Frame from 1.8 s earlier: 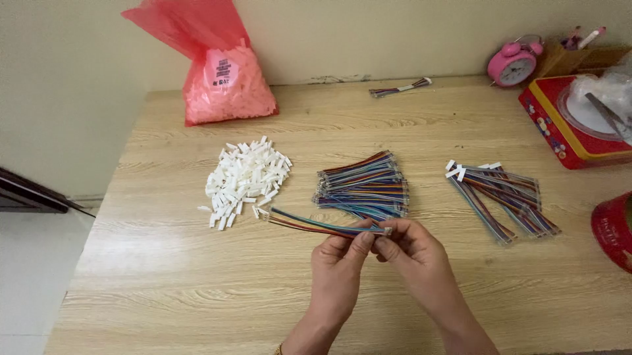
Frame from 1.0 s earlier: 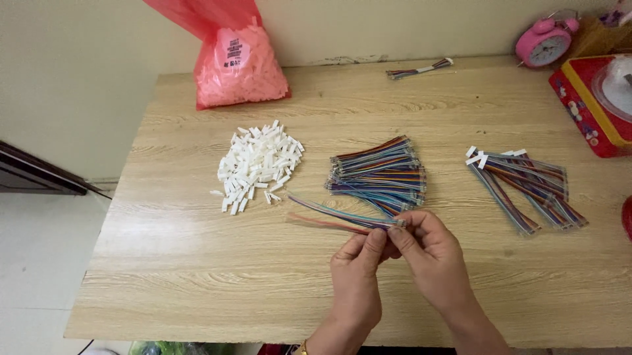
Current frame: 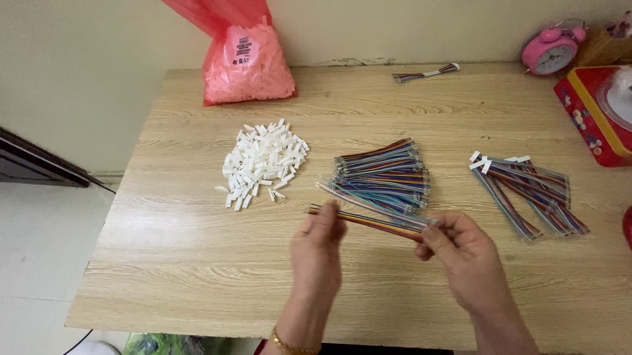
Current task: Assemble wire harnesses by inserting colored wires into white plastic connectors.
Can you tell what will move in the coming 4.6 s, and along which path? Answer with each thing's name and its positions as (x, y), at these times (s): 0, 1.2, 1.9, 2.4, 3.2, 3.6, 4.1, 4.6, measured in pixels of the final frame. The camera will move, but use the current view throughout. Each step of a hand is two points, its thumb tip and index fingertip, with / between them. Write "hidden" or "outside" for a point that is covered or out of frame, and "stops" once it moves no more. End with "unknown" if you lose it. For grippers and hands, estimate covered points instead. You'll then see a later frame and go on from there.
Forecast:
multicolored ribbon wire: (373, 218) (383, 220) (399, 230) (386, 226) (398, 229) (401, 231) (405, 230) (388, 232)
left hand: (326, 206)/(335, 212) (373, 233)/(379, 226) (369, 235)/(377, 229) (371, 237)/(378, 232) (369, 234)/(375, 236) (362, 232)/(371, 234) (370, 232)/(373, 238) (357, 234)/(358, 237)
right hand: (430, 230)/(426, 226) (384, 241)/(376, 233) (385, 241)/(382, 245) (381, 242)/(372, 243) (380, 242)/(375, 243) (381, 244)/(377, 247) (389, 246)/(383, 248) (376, 243)/(372, 247)

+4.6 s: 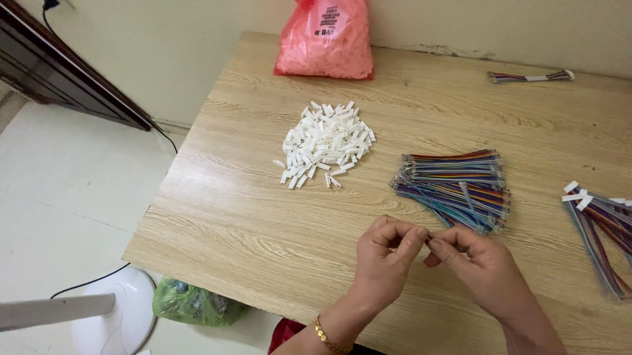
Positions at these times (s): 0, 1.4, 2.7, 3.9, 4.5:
multicolored ribbon wire: (456, 239) (492, 244) (487, 256) (507, 271) (500, 271)
white plastic connector: (328, 180) (421, 237) (415, 243) (423, 249) (421, 250)
left hand: (424, 233)/(423, 236) (412, 229)/(421, 232) (404, 235)/(417, 227) (409, 240)/(423, 236) (411, 246)/(420, 236)
right hand: (438, 246)/(430, 249) (445, 263)/(446, 268) (447, 263)/(444, 270) (438, 268)/(446, 274) (438, 268)/(445, 273)

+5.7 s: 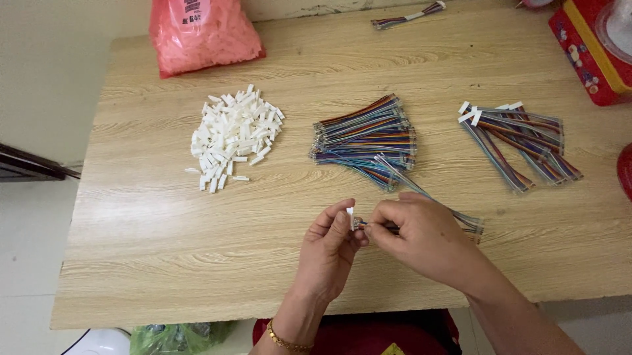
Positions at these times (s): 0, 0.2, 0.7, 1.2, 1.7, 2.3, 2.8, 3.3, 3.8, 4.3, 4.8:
multicolored ribbon wire: (425, 209) (425, 208) (426, 209) (421, 209) (417, 207) (410, 209) (416, 210) (407, 214) (404, 211) (401, 219) (401, 217)
left hand: (341, 214)/(351, 203) (344, 216)/(351, 204) (341, 214)/(356, 220) (343, 215)/(356, 219) (346, 217)/(359, 220) (342, 216)/(358, 220) (342, 215)/(356, 219) (347, 215)/(359, 221) (345, 221)/(351, 219) stops
right hand: (370, 230)/(379, 230) (370, 228)/(378, 229) (370, 228)/(377, 226) (365, 225)/(374, 226) (365, 224)/(375, 224) (363, 223)/(369, 225) (362, 226)/(373, 224) (365, 226)/(365, 224) (359, 230)/(363, 233) stops

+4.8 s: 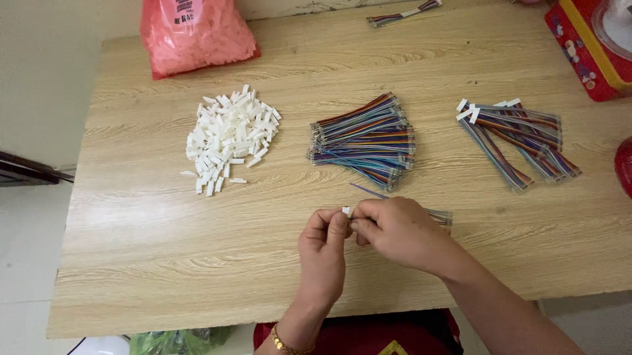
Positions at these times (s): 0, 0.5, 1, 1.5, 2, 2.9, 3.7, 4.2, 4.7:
multicolored ribbon wire: (399, 214) (364, 204) (354, 204) (351, 206) (367, 224) (363, 223) (376, 245) (382, 241) (379, 246)
white plastic connector: (347, 213) (307, 201) (299, 209) (309, 212) hidden hidden hidden (346, 238) hidden
left hand: (342, 217)/(348, 218) (300, 201)/(311, 201) (296, 200)/(298, 189) (384, 220)/(381, 210) (342, 214)/(345, 214) (348, 209)/(353, 211) (356, 219)/(357, 225) (341, 226)/(343, 209) (346, 235)/(358, 212)
right hand: (353, 225)/(357, 232) (402, 194)/(393, 177) (386, 202)/(388, 210) (385, 213)/(380, 222) (401, 217)/(402, 226) (363, 215)/(358, 213) (366, 226)/(370, 231) (374, 221)/(378, 229) (370, 226)/(371, 233)

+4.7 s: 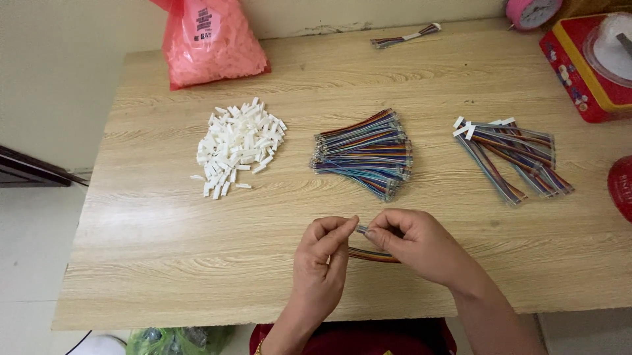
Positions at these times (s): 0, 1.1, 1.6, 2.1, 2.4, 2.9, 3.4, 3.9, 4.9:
multicolored ribbon wire: (377, 253) (366, 244) (366, 241) (366, 242) (366, 242) (367, 241) (367, 240) (367, 241) (375, 253)
left hand: (346, 241)/(358, 219) (338, 230)/(351, 234) (338, 228)/(348, 235) (337, 225)/(354, 231) (338, 227)/(354, 231) (338, 226)/(354, 232) (338, 225)/(353, 233) (336, 226)/(352, 228) (349, 229)/(358, 232)

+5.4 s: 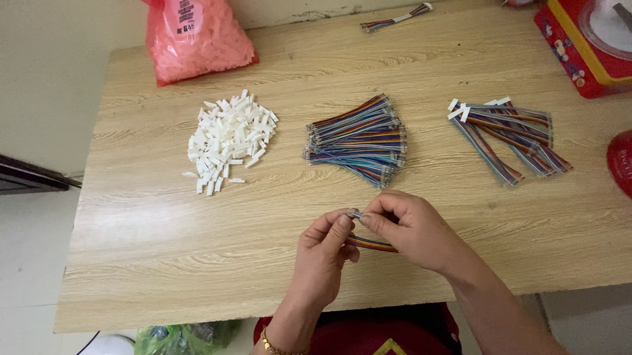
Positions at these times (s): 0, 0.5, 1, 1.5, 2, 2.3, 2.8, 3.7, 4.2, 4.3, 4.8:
multicolored ribbon wire: (375, 243) (373, 247) (370, 244) (371, 239) (364, 231) (365, 232) (366, 232) (381, 232) (378, 233) (377, 233) (382, 231)
left hand: (343, 219)/(355, 216) (348, 219)/(357, 217) (346, 218)/(356, 217) (340, 225)/(349, 221) (338, 221)/(344, 228) (339, 221)/(345, 229) (338, 221)/(345, 231) (346, 224)/(358, 223) stops

